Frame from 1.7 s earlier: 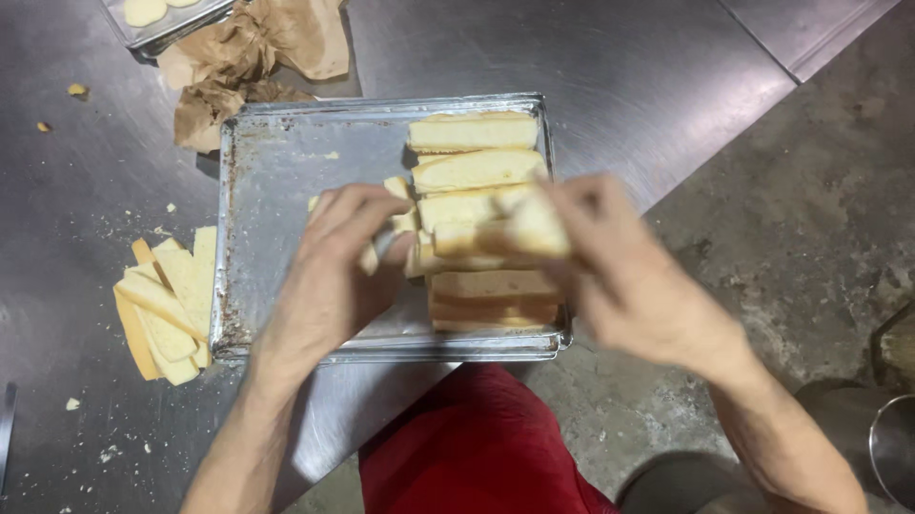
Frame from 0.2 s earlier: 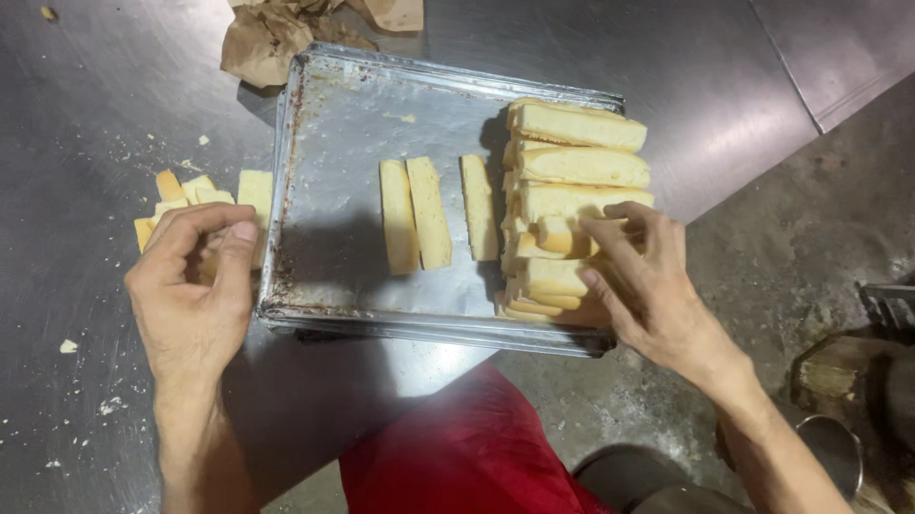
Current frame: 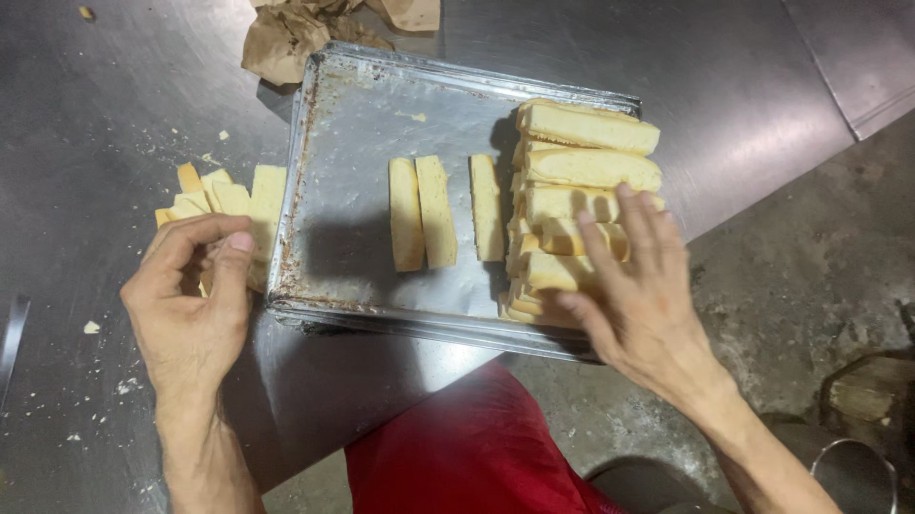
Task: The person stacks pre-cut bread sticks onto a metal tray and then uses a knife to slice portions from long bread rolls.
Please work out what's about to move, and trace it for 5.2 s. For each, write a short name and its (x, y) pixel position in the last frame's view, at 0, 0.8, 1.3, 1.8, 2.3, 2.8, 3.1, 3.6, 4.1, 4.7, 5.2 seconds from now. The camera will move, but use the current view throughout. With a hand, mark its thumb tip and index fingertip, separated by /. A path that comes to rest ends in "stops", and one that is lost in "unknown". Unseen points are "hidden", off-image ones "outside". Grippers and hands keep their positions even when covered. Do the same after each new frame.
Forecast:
bunch of bread sticks: (200, 214) (247, 229) (237, 237) (216, 240) (435, 135) (896, 165) (867, 171) (797, 126) (778, 150) (619, 171) (619, 171)
left hand: (242, 236)/(239, 221) (195, 246)/(164, 256) (175, 232)/(194, 233) (140, 243)/(152, 224) (298, 199)/(294, 186) (639, 160)/(671, 99) (716, 167)/(733, 74) (674, 155)/(707, 73) (759, 210)/(805, 116) (617, 213)/(596, 149) (623, 131)/(572, 90)
right hand: (567, 294)/(587, 217) (207, 260)/(231, 203) (208, 247)/(201, 225) (191, 202)/(180, 209) (408, 102)/(413, 87) outside outside outside outside (749, 207)/(774, 165) (732, 146)/(727, 96)

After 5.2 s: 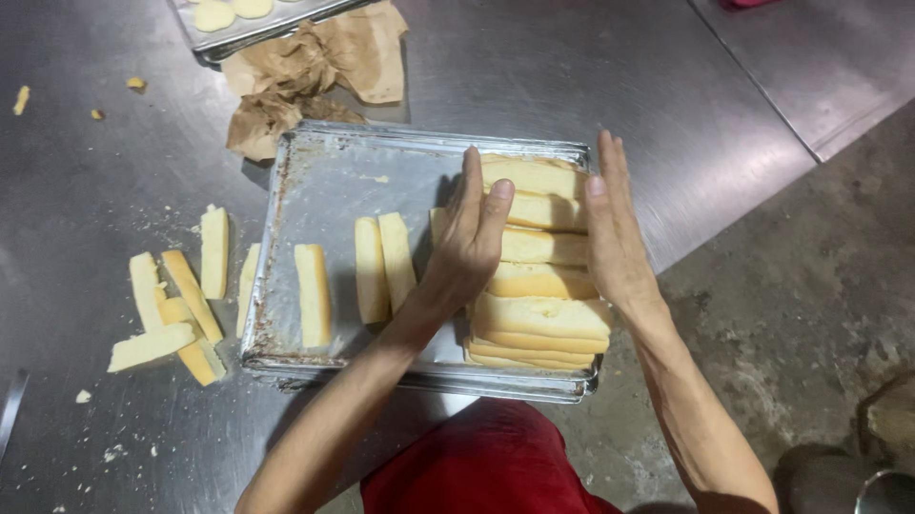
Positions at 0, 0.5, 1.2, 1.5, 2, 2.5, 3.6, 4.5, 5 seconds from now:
cut bread stick: (372, 270) (372, 270) (372, 270) (379, 274) (411, 272) (547, 298) (581, 300) hidden hidden
cut bread stick: (399, 263) (399, 263) (403, 263) (398, 255) (473, 289) (595, 293) (589, 268) hidden hidden
cut bread stick: (313, 296) (313, 296) (299, 285) (271, 286) (234, 298) (404, 240) (571, 225) hidden hidden
cut bread stick: (214, 253) (214, 253) (214, 253) (214, 253) (214, 253) (214, 253) (214, 253) (214, 253) (180, 235)
cut bread stick: (146, 291) (146, 291) (146, 291) (146, 291) (146, 291) (146, 291) (146, 291) (132, 282) (120, 281)
left hand: (501, 184)/(469, 151) (274, 250)/(230, 211) (275, 312)/(234, 269) (239, 303)/(213, 267) (228, 324)/(206, 281) (419, 297)/(408, 242) (550, 243)/(574, 196) (136, 297)/(113, 292) (116, 279)/(124, 276)
right hand: (593, 187)/(607, 139) (477, 234)/(487, 170) (395, 282)/(413, 244) (370, 275)/(397, 262) (430, 331)/(428, 285) (579, 323)/(560, 276) (714, 180)/(722, 147) (224, 282)/(237, 259) (190, 247)/(205, 234)

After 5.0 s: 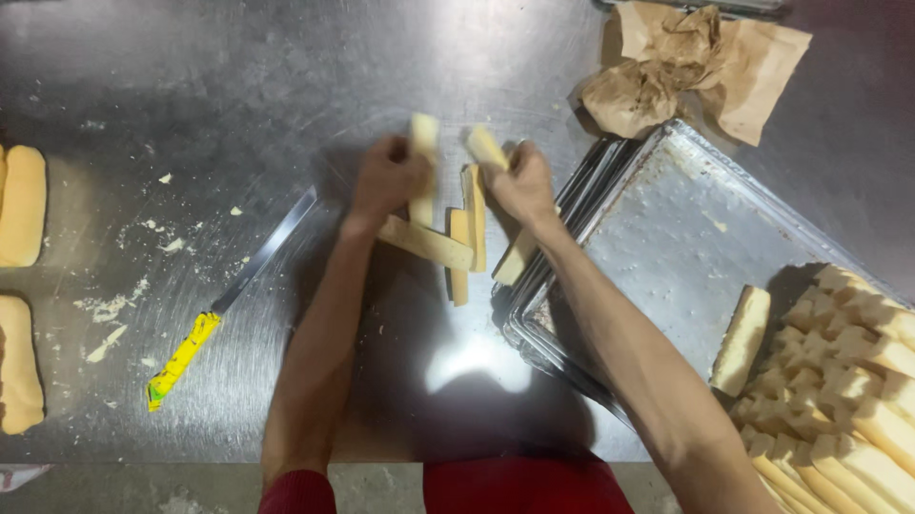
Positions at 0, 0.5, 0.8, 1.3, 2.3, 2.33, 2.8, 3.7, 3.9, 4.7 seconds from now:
cut bread stick: (488, 150) (483, 199) (467, 194) (453, 182) outside outside outside outside outside hidden
cut bread stick: (423, 164) (376, 224) (368, 224) (373, 227) (575, 221) (592, 227) (790, 308) outside hidden hidden
cut bread stick: (475, 217) (480, 236) (449, 199) (594, 227) outside outside outside outside hidden hidden
cut bread stick: (426, 243) (413, 255) (403, 247) (428, 244) (503, 234) (517, 239) (679, 328) (882, 314) outside outside
left hand: (423, 161)/(423, 158) (400, 274)/(403, 241) (366, 232)/(359, 232) (360, 244)/(358, 229) (555, 256)/(542, 221) (574, 262)/(557, 226) (777, 358)/(741, 304) outside outside outside
right hand: (494, 169)/(506, 161) (474, 229)/(477, 206) (466, 223)/(473, 169) (446, 221)/(456, 161) outside outside outside outside outside outside

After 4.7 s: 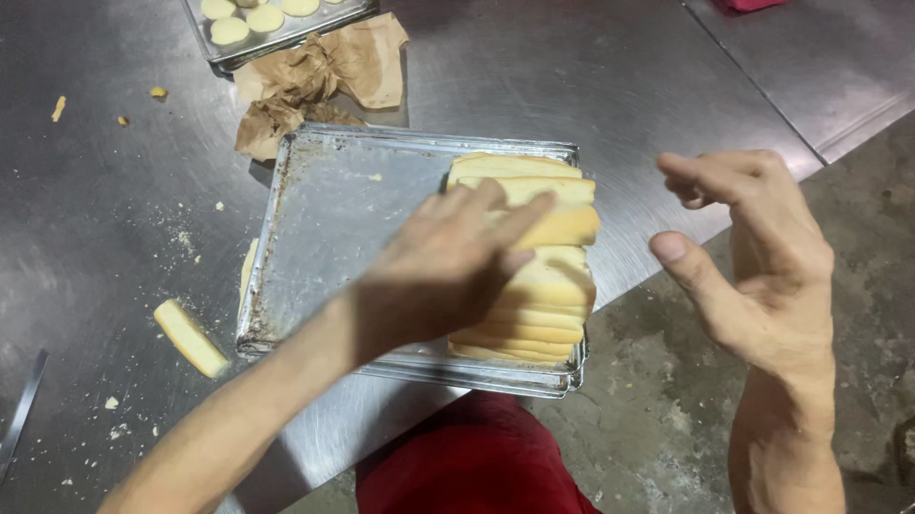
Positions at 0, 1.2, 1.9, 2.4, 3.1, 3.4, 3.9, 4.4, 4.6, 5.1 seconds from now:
cut bread stick: (436, 257) (436, 257) (448, 243) (390, 277) (626, 391) (736, 298) (628, 197) (602, 219) (602, 219) hidden
cut bread stick: (249, 267) (249, 267) (285, 294) (247, 213) (590, 178) (597, 167) (558, 99) (581, 182) (587, 186) hidden
cut bread stick: (190, 338) (138, 334) (177, 343) stops
left hand: (515, 264)/(529, 198) (170, 345)/(153, 337) (288, 284)/(273, 284) (248, 230)/(240, 193) (597, 170)/(610, 151) (586, 165)/(603, 149) (559, 93)/(560, 63) (570, 222)/(583, 200) (582, 276)/(594, 260) (160, 273)/(126, 258)
right hand: (652, 255)/(664, 186) (155, 367)/(156, 330) (426, 276)/(441, 220) (387, 307)/(398, 260) (634, 434)/(614, 361) (739, 339)/(743, 274) (653, 244)/(639, 178) (693, 202)/(691, 156) (689, 224)/(693, 174) (517, 273)/(508, 199)

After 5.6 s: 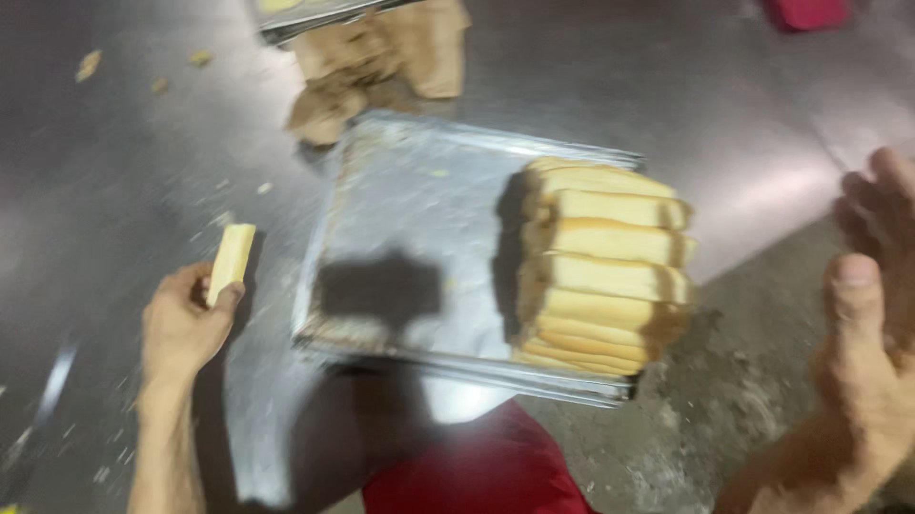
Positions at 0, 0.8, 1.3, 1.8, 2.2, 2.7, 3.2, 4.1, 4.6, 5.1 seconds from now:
long bread roll: hidden hidden hidden hidden hidden hidden hidden outside outside (156, 475)
joined pair of bread rolls: hidden hidden hidden hidden hidden hidden hidden hidden outside (124, 501)
cut bread stick: (230, 266) (723, 217) hidden hidden hidden hidden hidden hidden hidden hidden
left hand: (244, 284)/(223, 264) (692, 211)/(704, 174) (416, 300)/(412, 275) outside/(109, 511) outside outside/(31, 486) outside outside (57, 512)/(33, 446) (159, 456)/(125, 447)

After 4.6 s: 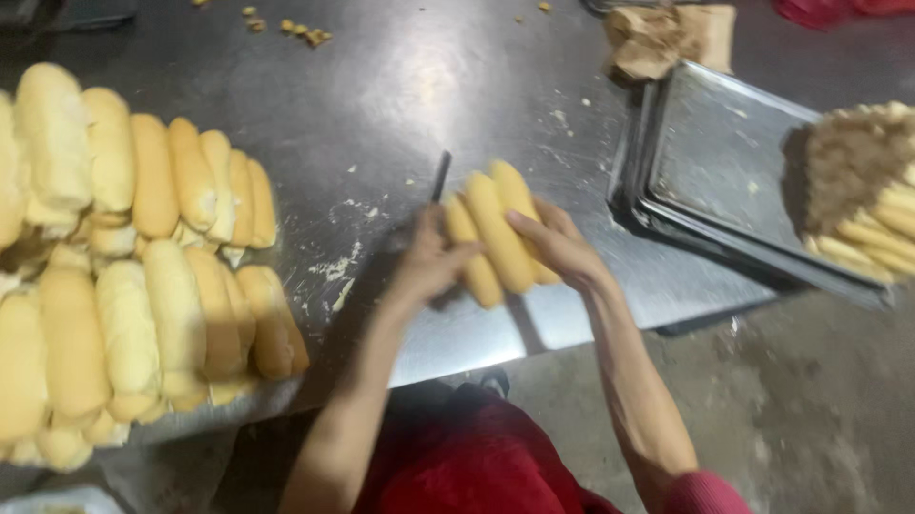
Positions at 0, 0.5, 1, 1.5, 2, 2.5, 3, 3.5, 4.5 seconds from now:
yellow-handled knife: (437, 193) (437, 193) (406, 246) (383, 313) (424, 322) (432, 341) (438, 326) (399, 339) (434, 350)
long bread roll: (470, 253) (510, 258) (510, 258) (459, 277) (470, 269) (474, 266) (472, 263) (466, 273) (466, 272)
joined pair of bread rolls: (512, 228) (566, 235) (562, 222) stops
left hand: (469, 246)/(440, 206) (476, 261)/(451, 247) (403, 291)/(388, 286) (392, 355)/(388, 356) (443, 367)/(433, 365) (444, 392)/(434, 378) (457, 402)/(437, 392) (416, 391)/(410, 395) (448, 394)/(437, 388)
right hand: (512, 214)/(510, 196) (530, 258)/(564, 206) (540, 252)/(568, 197) (456, 293)/(441, 256) (447, 293)/(442, 257) (448, 284)/(447, 250) (450, 283)/(451, 250) (470, 322)/(456, 309) (448, 291)/(443, 256)

